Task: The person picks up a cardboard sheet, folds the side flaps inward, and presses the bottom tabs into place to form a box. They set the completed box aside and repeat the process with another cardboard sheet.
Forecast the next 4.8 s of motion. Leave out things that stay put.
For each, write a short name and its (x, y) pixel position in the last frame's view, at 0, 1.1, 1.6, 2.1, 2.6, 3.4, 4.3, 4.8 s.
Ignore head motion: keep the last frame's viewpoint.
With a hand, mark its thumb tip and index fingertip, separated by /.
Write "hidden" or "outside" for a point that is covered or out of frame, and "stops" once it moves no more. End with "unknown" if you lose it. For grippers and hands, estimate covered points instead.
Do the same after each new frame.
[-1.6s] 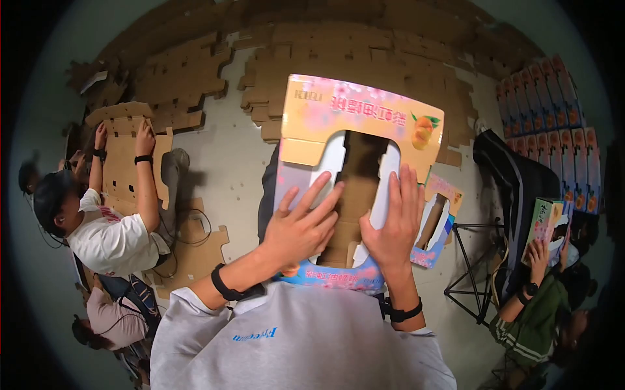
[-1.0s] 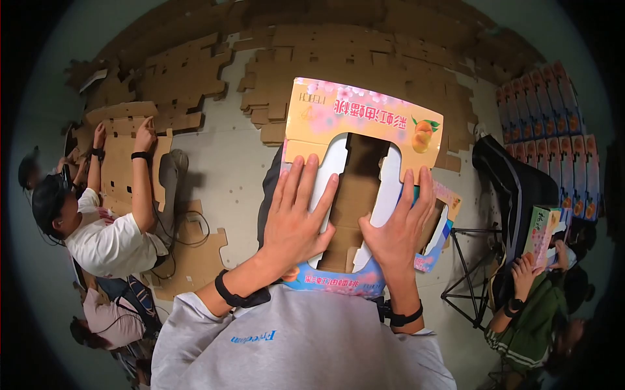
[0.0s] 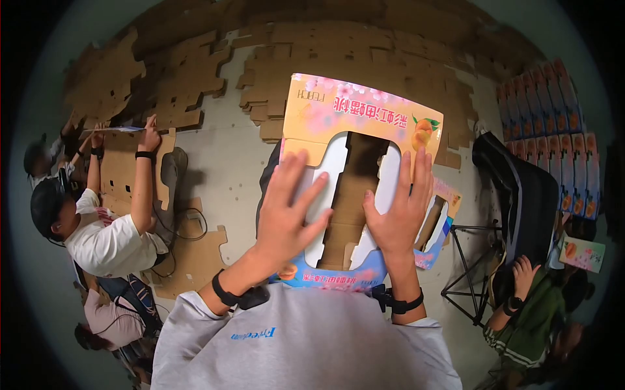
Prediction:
colorful peach-print cardboard box: (355, 180) (448, 222) (435, 220) (436, 221) (451, 216) stops
peach-print cardboard box sheet: hidden (348, 106) (348, 106) (348, 106) (348, 106) (343, 106) (327, 92) (334, 114)
left hand: (321, 211)/(325, 169) (306, 185)/(307, 179) (307, 180)/(309, 174) (307, 179)/(309, 174) (259, 144)/(262, 140) (262, 136)/(256, 131) (405, 148)/(372, 173) (426, 245)/(406, 260)
right hand: (372, 194)/(407, 152) (430, 223)/(457, 212) (414, 224)/(440, 213) (416, 221)/(443, 210) (417, 190)/(423, 182) (392, 178)/(410, 156) (317, 175)/(330, 138) (358, 147)/(372, 135)

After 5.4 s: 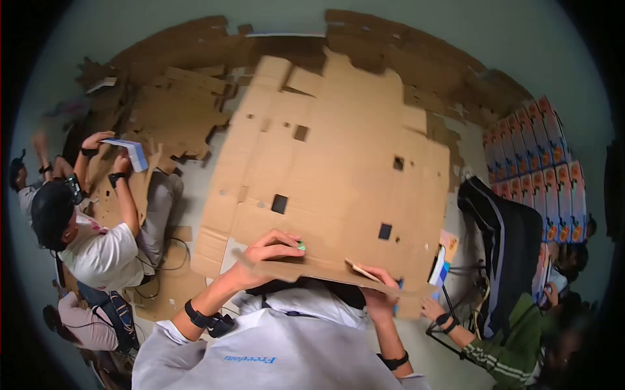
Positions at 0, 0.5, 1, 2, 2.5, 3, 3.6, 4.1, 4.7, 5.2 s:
peach-print cardboard box sheet: (334, 178) (338, 179) (340, 178) (333, 184) (327, 183) (328, 186) (351, 194) (348, 196) (354, 192) (352, 191)
left hand: (292, 275)/(304, 252) (288, 265)/(299, 236) (293, 270)/(303, 245) (235, 233)/(236, 214) (225, 257)/(223, 213) (221, 248)/(226, 233) (310, 272)/(306, 273) (287, 292)/(297, 276) (296, 273)/(289, 244) (294, 260)/(275, 212)
right hand: (356, 279)/(362, 267) (424, 286)/(431, 268) (429, 276)/(447, 260) (359, 255)/(393, 222) (361, 254)/(397, 220) (365, 257)/(394, 224) (366, 261)/(397, 221) (375, 253)/(399, 223) (426, 262)/(414, 235) (404, 248)/(417, 230)

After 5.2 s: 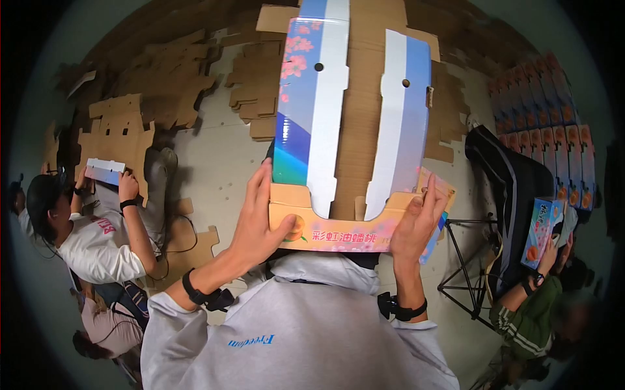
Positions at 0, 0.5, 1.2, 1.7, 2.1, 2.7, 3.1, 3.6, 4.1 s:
peach-print cardboard box sheet: (353, 135) (353, 131) (355, 132) (351, 152) (342, 172) (338, 164) (342, 165) (345, 166) (338, 179)
left hand: (294, 216)/(267, 164) (274, 188)/(277, 158) (284, 183)/(295, 155) (307, 239)/(306, 227) (309, 245)/(299, 244) (324, 83)/(324, 59) (318, 72)/(304, 75) (281, 51)/(294, 44) (253, 34)/(274, 44)
right hand: (418, 196)/(430, 176) (421, 201)/(419, 179) (407, 191)/(416, 168) (350, 223)/(359, 220) (325, 241)/(342, 247) (316, 242)/(331, 243) (323, 247)/(338, 249) (426, 93)/(414, 88) (432, 88)/(418, 78)

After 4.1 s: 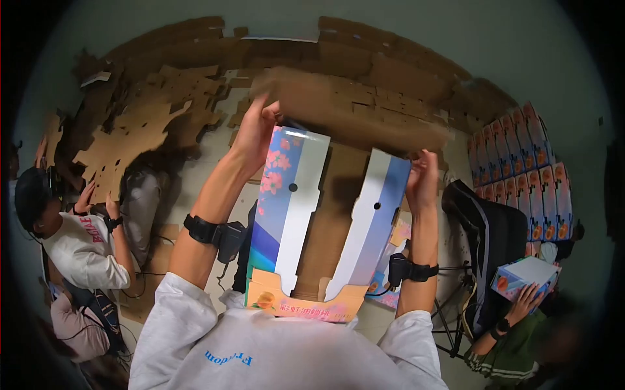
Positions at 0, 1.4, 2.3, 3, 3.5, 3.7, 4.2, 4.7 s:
left hand: (279, 93)/(293, 105) (290, 134)/(301, 138) (294, 126)/(311, 125) (273, 188)/(267, 185) (275, 192)/(269, 189) (262, 188)/(258, 189) (292, 126)/(302, 117) (300, 139)/(300, 115)
right hand: (411, 151)/(401, 142) (402, 209)/(399, 198) (388, 189)/(382, 177) (391, 191)/(384, 181) (390, 193)/(383, 184) (389, 194)/(382, 184) (389, 195)/(381, 186) (388, 191)/(400, 172)

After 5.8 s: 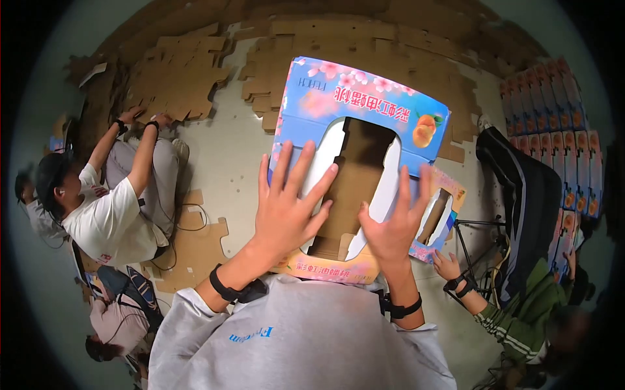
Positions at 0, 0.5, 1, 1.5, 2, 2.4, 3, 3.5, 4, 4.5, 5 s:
peach-print cardboard box sheet: (357, 175) (350, 172) (382, 172) (406, 157) (420, 175) (420, 204) (421, 232) (404, 192) (441, 178) (459, 215) (459, 215)
peach-print cardboard box sheet: hidden hidden (347, 94) (347, 94) (347, 94) (347, 94) (347, 94) (345, 96) (349, 90) (370, 75) (355, 97)
left hand: (314, 203)/(332, 164) (303, 183)/(279, 136) (347, 179)/(323, 138) (365, 181)/(358, 143) (310, 174)/(320, 164) (298, 168)/(307, 157) (258, 139)/(253, 136) (268, 123)/(262, 123) (276, 103)/(273, 104) (438, 154)/(411, 175) (457, 264)/(438, 291)
right hand: (370, 204)/(409, 165) (391, 190)/(443, 159) (334, 243)/(374, 183) (370, 212)/(419, 147) (407, 216)/(442, 172) (416, 207)/(435, 192) (399, 239)/(398, 240) (389, 244)/(392, 243) (415, 200)/(418, 197) (334, 153)/(360, 119) (380, 147)/(399, 149)

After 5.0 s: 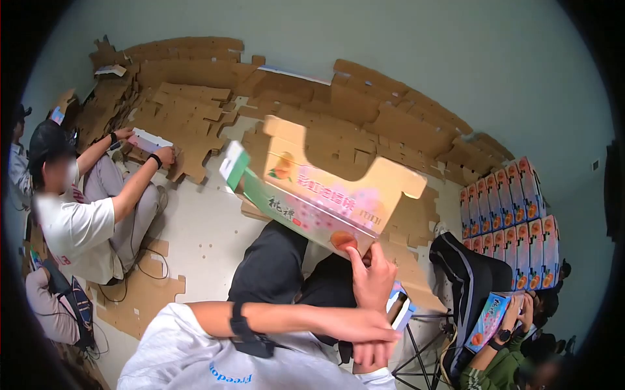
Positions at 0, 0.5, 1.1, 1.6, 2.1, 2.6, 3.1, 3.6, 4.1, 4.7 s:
peach-print cardboard box sheet: (332, 205) (320, 220) (324, 219) (326, 217) (322, 216) (317, 226) (330, 223) (338, 232) (337, 221) (340, 219)
left hand: (401, 335)/(386, 356) (274, 289)/(278, 250) (271, 293)/(284, 264) (277, 288)/(287, 283) (277, 291)/(291, 277) (195, 244)/(213, 242) (275, 301)/(285, 289) (258, 315)/(278, 298) (279, 266)/(263, 244) (276, 266)/(272, 234)
right hand: (348, 251)/(362, 254) (335, 312)/(341, 303) (385, 330)/(392, 309) (397, 313)/(394, 308) (340, 297)/(337, 279) (346, 292)/(376, 264) (349, 293)/(378, 261) (352, 292)/(378, 266) (398, 289)/(390, 274) (381, 288)/(386, 276)

